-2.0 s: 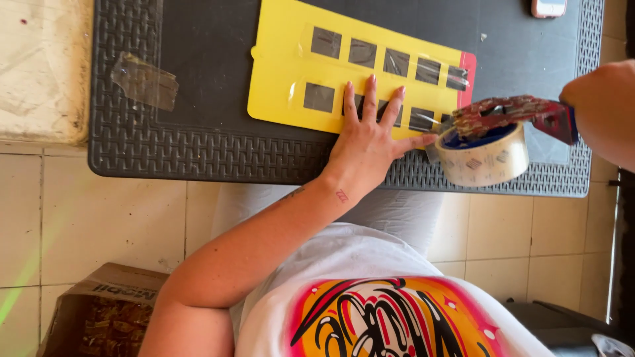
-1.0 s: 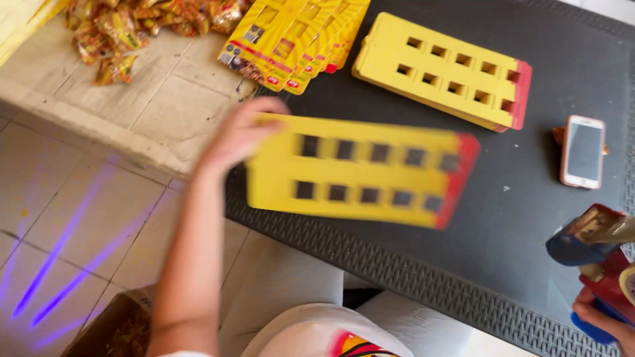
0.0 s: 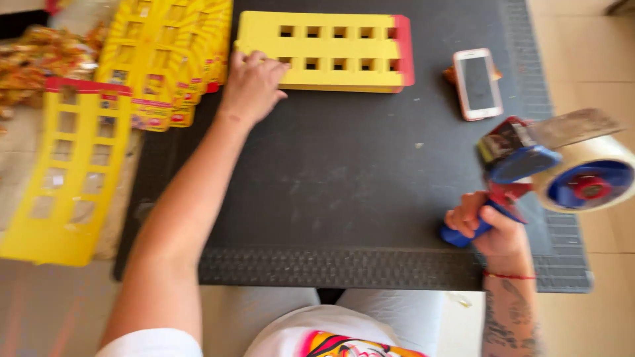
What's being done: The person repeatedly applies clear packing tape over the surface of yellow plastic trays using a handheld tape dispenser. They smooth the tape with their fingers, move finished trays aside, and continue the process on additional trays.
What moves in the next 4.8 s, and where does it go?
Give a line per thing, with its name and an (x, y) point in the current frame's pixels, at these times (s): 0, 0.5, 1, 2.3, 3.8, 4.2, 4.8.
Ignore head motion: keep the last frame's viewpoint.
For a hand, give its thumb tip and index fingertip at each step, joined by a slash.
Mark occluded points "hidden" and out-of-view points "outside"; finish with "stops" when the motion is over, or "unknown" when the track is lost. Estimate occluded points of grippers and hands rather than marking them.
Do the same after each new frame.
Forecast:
red and blue tape dispenser with tape roll: (541, 174) (546, 176) (451, 161) (375, 134) (445, 171) (496, 180) (492, 181)
yellow tray with square holes and red edge: (324, 48) (326, 57) (310, 202) (334, 193) stops
left hand: (283, 97)/(287, 63) (269, 114)/(272, 106) (284, 228)/(283, 196) (240, 155)/(289, 160) (270, 161)/(261, 172) (262, 158)/(249, 170) (282, 155)/(264, 157)
right hand: (483, 212)/(476, 224) (487, 214)/(473, 224) (411, 218)/(412, 217) (356, 186)/(348, 158) (427, 211)/(431, 200) (489, 215)/(484, 176) (482, 222)/(485, 194)

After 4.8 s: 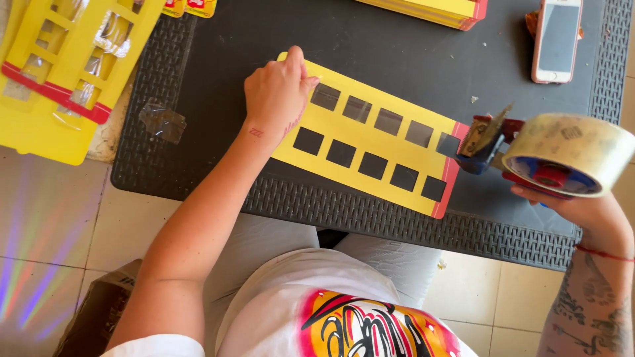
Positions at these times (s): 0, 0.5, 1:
red and blue tape dispenser with tape roll: (541, 154) (526, 145) (515, 138)
left hand: (318, 80)/(299, 77) (320, 79)/(297, 76) (306, 73)/(291, 53)
right hand: (516, 194)/(526, 166) (514, 183)/(520, 137) (512, 179)/(517, 143)

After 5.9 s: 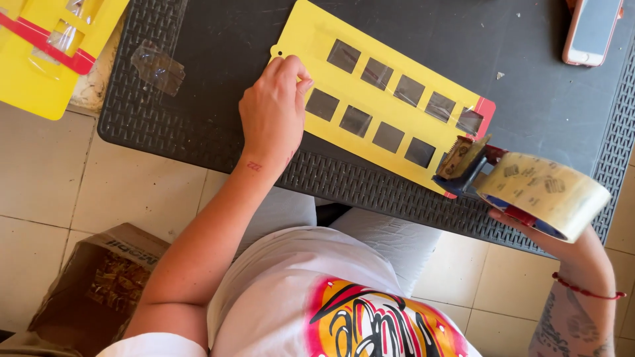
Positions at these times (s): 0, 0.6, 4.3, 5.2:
red and blue tape dispenser with tape roll: hidden (499, 173) hidden (591, 178)
left hand: (306, 79)/(299, 86) (306, 82)/(300, 81) (516, 263)/(535, 144) (438, 238)/(458, 154)

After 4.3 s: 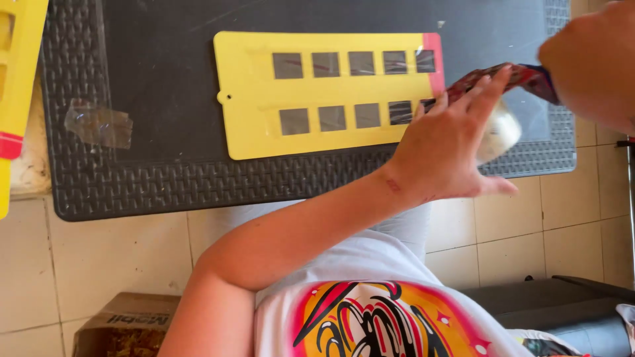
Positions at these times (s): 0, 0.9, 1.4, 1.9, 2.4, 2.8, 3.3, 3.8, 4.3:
red and blue tape dispenser with tape roll: hidden (556, 83) (595, 118) (566, 79) outside stops
yellow tray with square holes and red edge: (329, 94) (329, 94) (335, 114) (347, 107) (345, 145) (386, 139) (447, 113) (475, 153) (469, 142)
left hand: (508, 186)/(490, 70) (431, 190)/(423, 104) (396, 80)/(384, 22) (403, 74)/(393, 33) (424, 84)/(422, 67) (463, 50)/(446, 40) outside outside outside/(555, 0)

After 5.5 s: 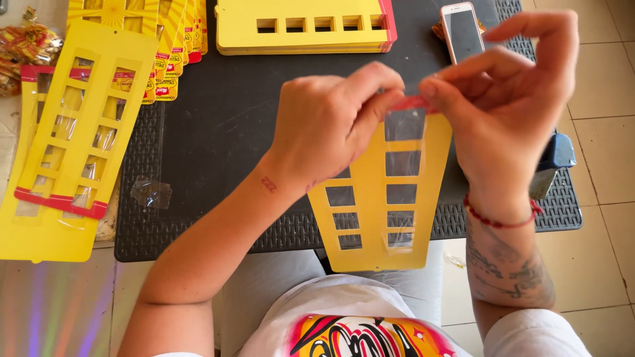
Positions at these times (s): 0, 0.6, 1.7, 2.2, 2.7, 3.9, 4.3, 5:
red and blue tape dispenser with tape roll: (554, 161) (554, 161) (554, 161) (554, 161) (554, 161) (526, 190) (533, 187) (550, 191)
yellow tray with square holes and red edge: (375, 183) (364, 173) outside (91, 126) (91, 126) (91, 126) (91, 126) hidden
yellow tray with square holes and red edge: (303, 17) (303, 17) (303, 17) (303, 17) (303, 17) (303, 17) (298, 10) (313, 149)
left hand: (397, 90)/(392, 93) (389, 88)/(389, 72) outside unknown
right hand: (415, 80)/(496, 55) (438, 52)/(456, 63) unknown

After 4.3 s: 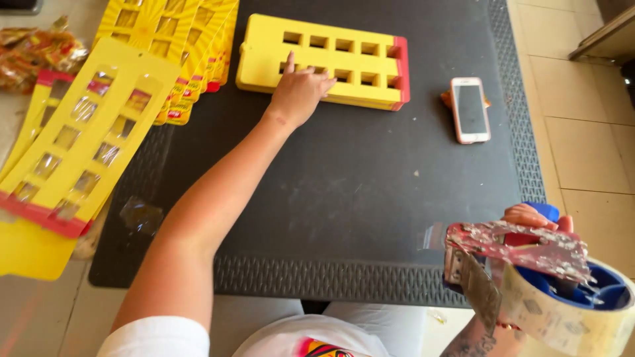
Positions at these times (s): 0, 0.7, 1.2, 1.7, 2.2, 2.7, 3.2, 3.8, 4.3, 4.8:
red and blue tape dispenser with tape roll: (531, 273) (544, 292) (525, 314) (509, 236) (456, 179) (479, 195) (444, 166) (461, 183) (441, 166) (424, 164)
yellow tray with square holes and red edge: (323, 60) (318, 195) (323, 216) stops
left hand: (326, 90)/(339, 76) (318, 234)/(339, 228) (397, 271)/(399, 267) (316, 237)/(315, 234) (261, 193)/(264, 191) (263, 206)/(268, 204) (265, 196)/(247, 207) (256, 200)/(230, 207) (265, 198)/(245, 195) (268, 198)/(252, 194)
right hand: (571, 215)/(547, 224) (562, 214)/(539, 215) (514, 227)/(492, 230) (505, 235)/(498, 232) (469, 168)/(452, 159) (507, 187)/(479, 170) (492, 157)/(464, 139) (482, 146)/(468, 138) (483, 143)/(473, 149) (469, 143)/(456, 129)

